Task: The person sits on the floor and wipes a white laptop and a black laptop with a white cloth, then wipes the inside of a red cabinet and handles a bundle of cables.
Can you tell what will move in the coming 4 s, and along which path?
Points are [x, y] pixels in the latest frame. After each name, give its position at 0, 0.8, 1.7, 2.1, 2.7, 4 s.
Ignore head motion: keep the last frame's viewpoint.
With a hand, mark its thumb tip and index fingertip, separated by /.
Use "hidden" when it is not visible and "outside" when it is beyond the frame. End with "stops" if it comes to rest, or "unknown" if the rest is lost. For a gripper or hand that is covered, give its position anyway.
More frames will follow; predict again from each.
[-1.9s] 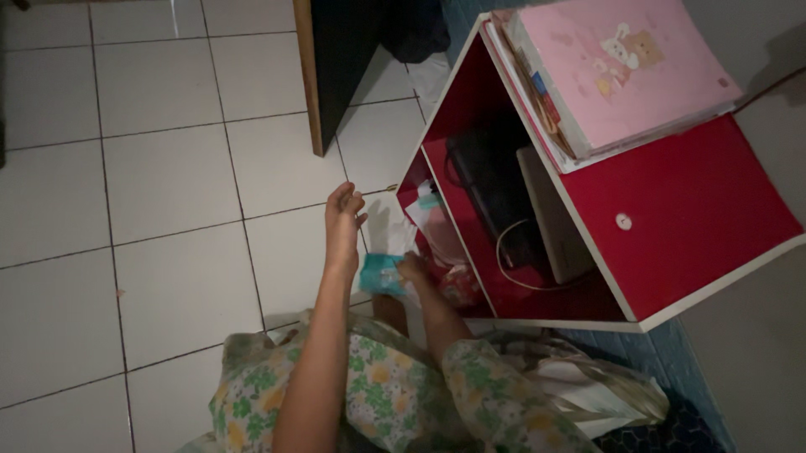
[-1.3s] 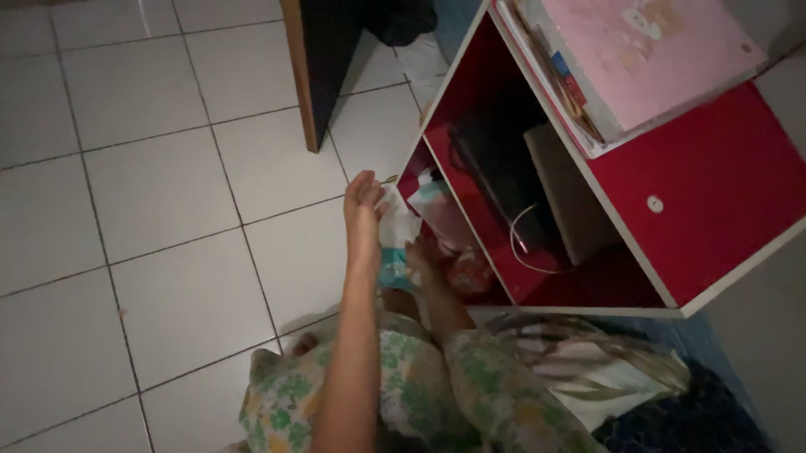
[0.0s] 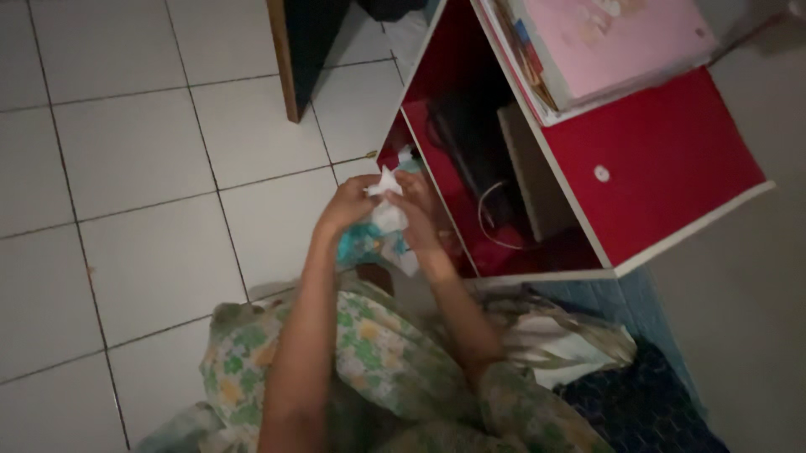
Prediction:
white wipe cloth: [388, 203] [395, 182] [416, 127] [440, 169] [410, 117] [445, 232]
left hand: [383, 195]/[382, 175] [366, 185]/[363, 160] [367, 172]/[349, 153] [366, 175]/[351, 155] [370, 175]/[354, 157] [468, 206]/[468, 192]
right hand: [393, 195]/[398, 178] [431, 204]/[421, 191] [407, 155]/[414, 123] [406, 191]/[422, 162] [384, 148]/[412, 110] [461, 244]/[455, 223]

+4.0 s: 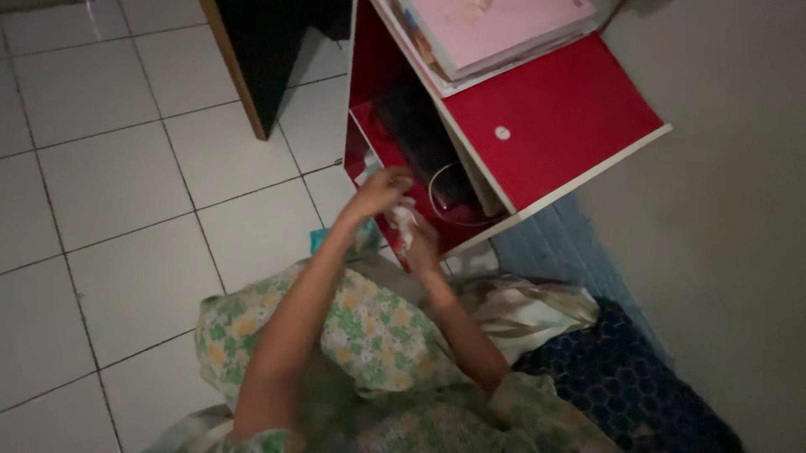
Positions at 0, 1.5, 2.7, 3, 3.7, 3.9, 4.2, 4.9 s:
white wipe cloth: [403, 220] [415, 233] [356, 166] [336, 143] [372, 225] [344, 242] [276, 275] [225, 215]
white Lenovo laptop with black underside: [476, 176] [459, 165] [262, 146] [270, 185] [283, 291] [282, 298] [275, 292] [271, 292]
left hand: [405, 185]/[406, 174] [457, 151]/[446, 144] [248, 179]/[242, 159] [268, 233]/[257, 204] [302, 340]/[272, 307] [289, 346]/[262, 301] [270, 337]/[247, 284] [203, 308]/[233, 277]
right hand: [410, 224]/[403, 206] [409, 219]/[399, 212] [343, 141]/[325, 128] [382, 145]/[344, 151] [390, 208]/[371, 195] [355, 227]/[350, 215] [288, 262]/[282, 251] [237, 258]/[219, 222]

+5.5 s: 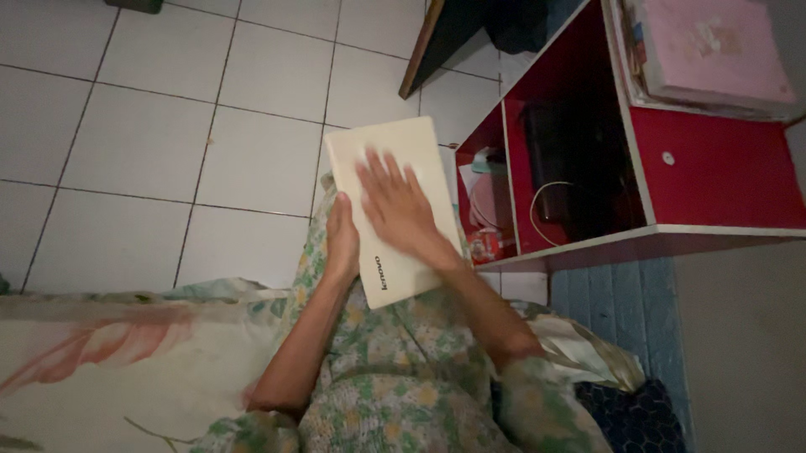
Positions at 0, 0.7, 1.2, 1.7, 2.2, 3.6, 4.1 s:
white wipe cloth: [374, 161] [372, 172] [425, 144] [412, 133] [447, 241] [454, 216] [432, 111]
white Lenovo laptop with black underside: [394, 211] [397, 209] [393, 211] [393, 213] [398, 210] [394, 185] [395, 184]
left hand: [341, 195]/[356, 186] [342, 195]/[357, 186] [342, 194]/[360, 187] [343, 195]/[358, 191] [350, 187]/[367, 185] [345, 169]/[363, 168] [344, 166]/[361, 165]
right hand: [366, 200]/[361, 163] [369, 214]/[363, 175] [413, 182]/[426, 145] [394, 170]/[407, 130] [423, 274]/[436, 235] [439, 249]/[459, 215] [419, 146]/[439, 111]

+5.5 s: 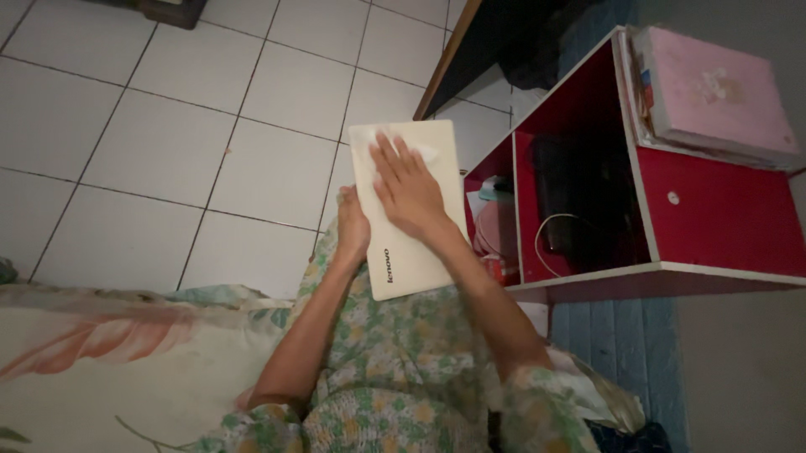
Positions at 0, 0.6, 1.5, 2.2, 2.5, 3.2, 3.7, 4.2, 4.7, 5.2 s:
white wipe cloth: [393, 145] [374, 130] [372, 162] [386, 192] [400, 271] [455, 235] [414, 133] [419, 138] [373, 143] [391, 184]
right hand: [377, 185]/[374, 148] [354, 166]/[350, 132] [355, 205]/[354, 165] [372, 233]/[367, 199] [407, 300]/[396, 270] [431, 260]/[446, 226] [371, 151]/[375, 118] [394, 166]/[397, 131] [357, 185]/[357, 149] [372, 221]/[369, 186]

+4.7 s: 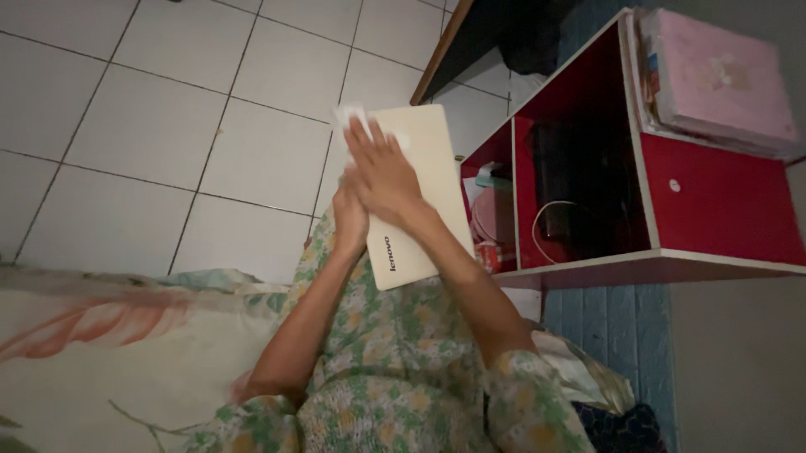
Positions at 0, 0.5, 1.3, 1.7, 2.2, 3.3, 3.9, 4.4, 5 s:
white wipe cloth: [365, 127] [384, 170] [394, 177] [447, 162] [477, 177] [444, 214] [385, 167] [376, 197] [433, 240]
white Lenovo laptop with black underside: [409, 195] [405, 198] [404, 200] [398, 198] [451, 152] [392, 234] [392, 239] [401, 240] [390, 233]
left hand: [346, 176]/[366, 175] [344, 176]/[363, 177] [359, 176]/[370, 180] [373, 182]/[372, 177] [421, 181]/[410, 150] [378, 263]/[403, 268] [382, 265]/[403, 267] [384, 276]/[372, 253] [387, 266]/[388, 228]
right hand: [349, 171]/[348, 134] [365, 208]/[361, 172] [376, 216]/[371, 182] [421, 195]/[433, 161] [474, 177]/[503, 148] [448, 248]/[451, 212] [382, 215]/[383, 171] [367, 252]/[364, 205] [437, 284]/[423, 248]

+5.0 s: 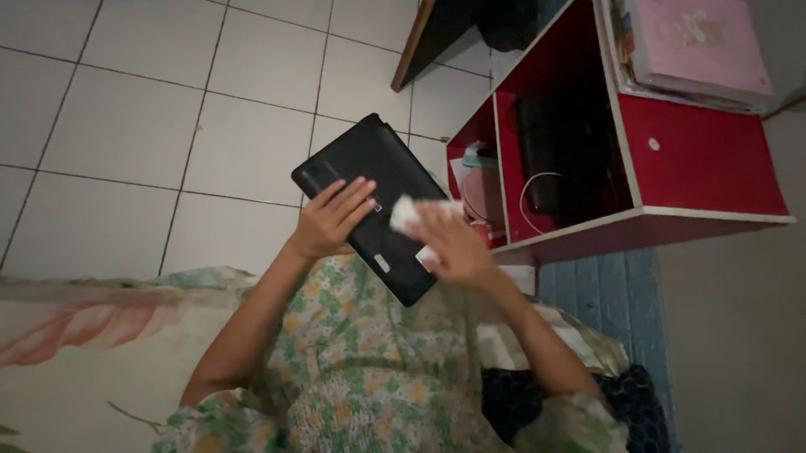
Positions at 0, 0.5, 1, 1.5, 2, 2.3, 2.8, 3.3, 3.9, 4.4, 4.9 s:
white wipe cloth: [419, 214] [444, 178] [446, 144] [448, 110] [374, 118] [380, 195] [379, 168] [426, 112] [427, 127] [435, 237] [433, 185]
white Lenovo laptop with black underside: [374, 208] [400, 197] [451, 148] [400, 187] stops
left hand: [373, 241]/[371, 202] [401, 207]/[385, 174] [400, 128]/[397, 153] [366, 160]/[375, 164] [357, 165]/[367, 174] [341, 161]/[363, 173] [342, 161]/[364, 171] [363, 165]/[370, 175] [365, 167]/[373, 175] [364, 165]/[375, 171] [361, 167]/[368, 181]
right hand: [425, 258]/[409, 222] [525, 178]/[453, 181] [553, 118]/[527, 119] [457, 111]/[455, 104] [361, 162]/[361, 123] [370, 246]/[363, 203] [353, 224]/[360, 172] [397, 150]/[413, 108] [393, 168]/[412, 127] [418, 287]/[426, 239] [402, 228]/[420, 179]

